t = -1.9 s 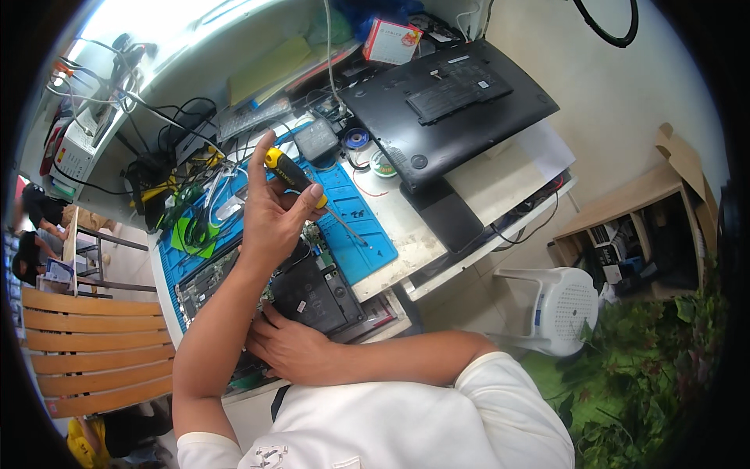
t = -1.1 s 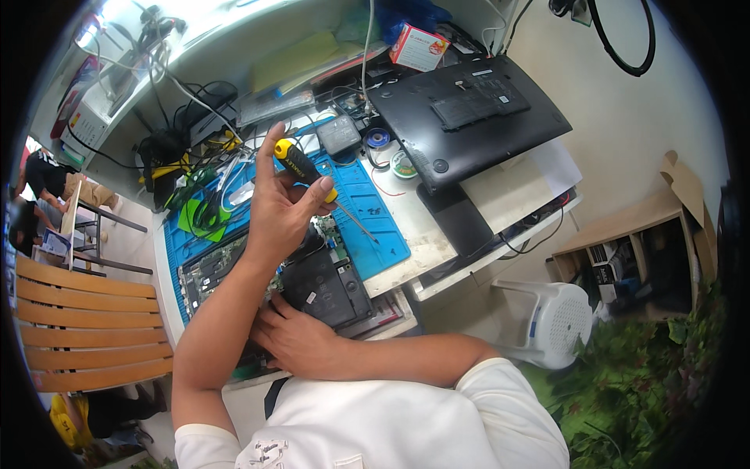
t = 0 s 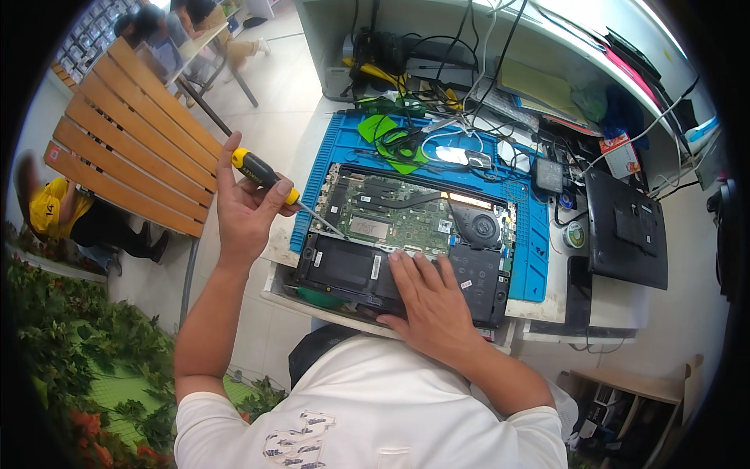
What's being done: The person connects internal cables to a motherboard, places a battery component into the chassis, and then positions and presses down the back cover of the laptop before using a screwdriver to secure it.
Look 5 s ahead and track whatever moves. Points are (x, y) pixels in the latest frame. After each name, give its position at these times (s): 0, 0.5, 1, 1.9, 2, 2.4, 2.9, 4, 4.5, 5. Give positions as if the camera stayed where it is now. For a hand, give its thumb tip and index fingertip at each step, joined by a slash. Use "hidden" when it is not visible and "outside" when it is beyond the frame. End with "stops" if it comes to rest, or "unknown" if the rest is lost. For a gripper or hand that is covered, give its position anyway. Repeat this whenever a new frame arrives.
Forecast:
yellow and black screwdriver: (270, 181) (273, 180) (275, 181) (318, 210) (319, 211) (321, 205) (315, 201) (307, 206) (320, 208) (276, 189)
left hand: (286, 181)/(243, 136) (290, 182)/(248, 138) (292, 182)/(251, 137) (326, 227)/(325, 181) (321, 227)/(328, 187) (322, 215)/(337, 181) (315, 195)/(333, 175) (301, 204)/(309, 182) (325, 207)/(330, 178) (291, 194)/(264, 137)

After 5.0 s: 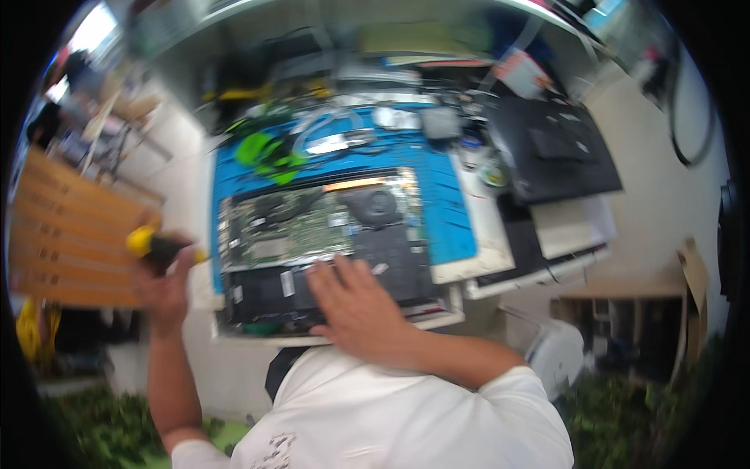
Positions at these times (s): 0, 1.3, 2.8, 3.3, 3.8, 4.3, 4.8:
yellow and black screwdriver: (173, 250) (190, 240) (284, 234) (268, 231) (262, 228) (266, 219) (294, 209)
left hand: (187, 248)/(147, 208) (213, 236)/(145, 183) (324, 244)/(212, 146) (309, 238)/(206, 146) (303, 235)/(202, 152) (309, 230)/(202, 151) (320, 220)/(263, 156)
right hand: (316, 329)/(314, 271) (470, 245)/(478, 242) (411, 271)/(418, 257) (404, 274)/(410, 258) (399, 276)/(406, 259) (358, 289)/(369, 250) (370, 290)/(381, 264)

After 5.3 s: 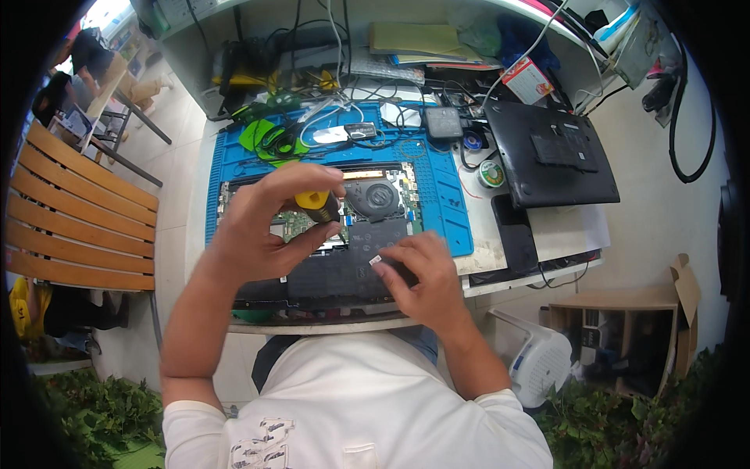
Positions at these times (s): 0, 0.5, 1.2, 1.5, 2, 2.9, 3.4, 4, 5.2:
yellow and black screwdriver: (322, 208) (325, 209) (329, 210) (331, 211) (326, 201) (319, 182) (282, 193) (244, 240) (248, 273)
left hand: (336, 225)/(331, 164) (328, 199)/(346, 172) (335, 215)/(350, 186) (336, 203)/(351, 180) (332, 206)/(352, 174) (337, 205)/(341, 152) (299, 205)/(268, 127) (249, 239)/(192, 162) (263, 301)/(217, 195)
right hand: (382, 268)/(388, 253) (404, 253)/(405, 243) (414, 291)/(436, 259) (411, 290)/(427, 260) (413, 290)/(431, 259) (435, 279)/(445, 259) (457, 243)/(458, 239) (379, 300)/(390, 294) (337, 328)/(349, 322)

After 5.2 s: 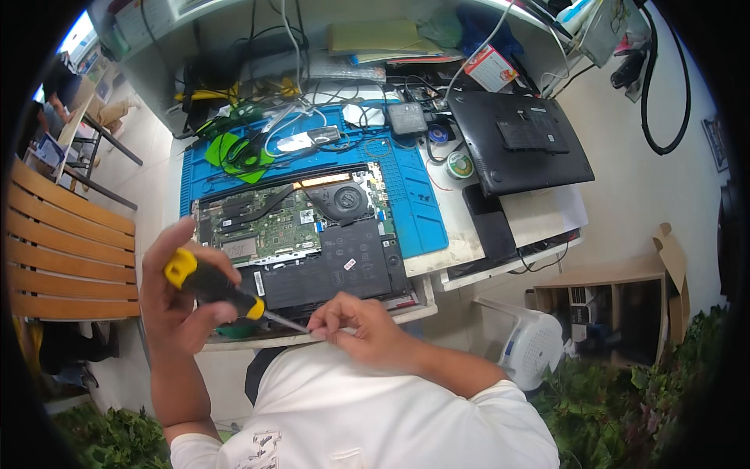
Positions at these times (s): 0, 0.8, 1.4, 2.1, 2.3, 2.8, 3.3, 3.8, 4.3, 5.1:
yellow and black screwdriver: (223, 291) (190, 299) (190, 231) (201, 228) (201, 229) (203, 228) (209, 230) (230, 239) (236, 238) (229, 232)
left hand: (241, 318)/(185, 216) (203, 303)/(138, 240) (217, 225)/(160, 173) (229, 227)/(179, 178) (228, 230)/(178, 180) (229, 227)/(180, 178) (238, 236)/(194, 181) (236, 234)/(236, 201) (216, 224)/(232, 200) (228, 233)/(245, 203)
right hand: (321, 336)/(331, 329) (292, 324)/(292, 317) (297, 262)/(270, 239) (295, 255)/(261, 242) (295, 255)/(264, 241) (299, 242)/(270, 224) (302, 240)/(276, 226) (272, 221)/(252, 214) (333, 224)/(312, 215) (406, 216)/(391, 209)

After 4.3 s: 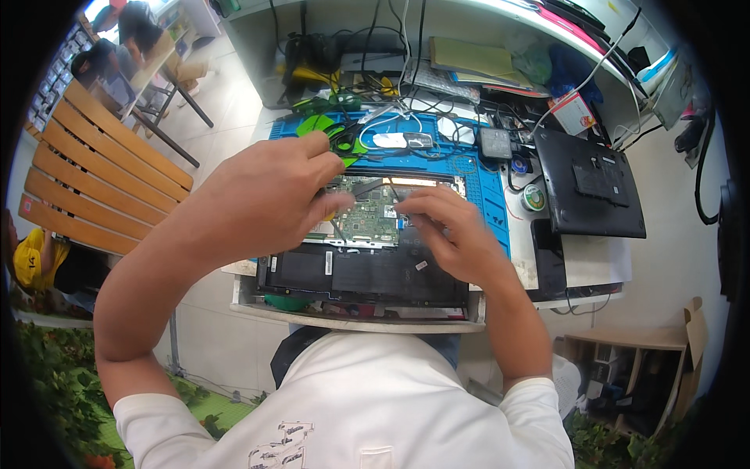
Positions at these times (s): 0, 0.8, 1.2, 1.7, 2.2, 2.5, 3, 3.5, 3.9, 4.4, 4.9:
yellow and black screwdriver: (328, 212) (325, 205) (323, 207) (323, 206) (317, 210) (319, 214) (286, 168) (536, 296) (610, 288) (605, 256) (606, 251)
black laptop battery: (600, 179) (600, 179) (600, 179) (600, 179) (600, 179) (600, 179) (600, 179) (600, 179) (600, 179) (604, 179) (609, 155)
left hand: (312, 194)/(332, 176) (325, 205)/(347, 182) (315, 189)/(338, 163) (320, 199)/(356, 172) (319, 214)/(340, 181) (325, 209)/(339, 182) (271, 182)/(281, 161) (512, 317)/(527, 282) (582, 245)/(589, 205) (581, 193)/(581, 161) (603, 176)/(592, 134)
right hand: (418, 224)/(401, 210) (478, 234)/(468, 223) (485, 241)/(477, 233) (489, 249)/(480, 240) (501, 251)/(494, 242) (538, 235)/(533, 224) (585, 201)/(587, 184) (546, 302)/(528, 271) (618, 264)/(607, 274) (607, 240)/(610, 250) (616, 246)/(617, 250)

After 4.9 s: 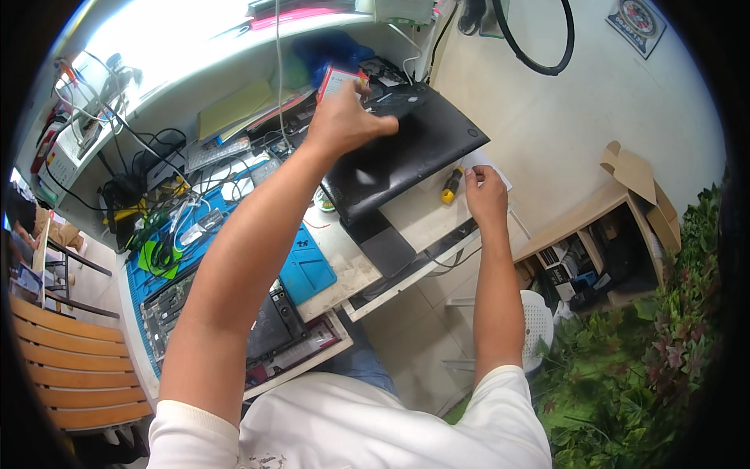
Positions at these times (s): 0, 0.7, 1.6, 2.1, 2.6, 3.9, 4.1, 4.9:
black laptop battery: (387, 98) (236, 200) (152, 280) (402, 288) (479, 276) (388, 147) stops
black laptop back cover: (396, 150) (396, 150) (396, 150) (396, 150) (396, 133) (188, 272) (168, 286) (214, 319)
left hand: (389, 124)/(360, 94) (143, 255)/(192, 196) (141, 332)/(122, 310) (237, 209)/(270, 208) (339, 151)/(342, 152) (111, 360)/(115, 332) (110, 367)/(111, 347) (160, 368)/(146, 344)
right hand: (469, 169)/(476, 171) (480, 117)/(363, 135) (158, 253)/(160, 187) (481, 276)/(475, 245) (522, 274)/(516, 251) (492, 106)/(502, 103) (383, 182)/(380, 160) (299, 306)/(299, 283)

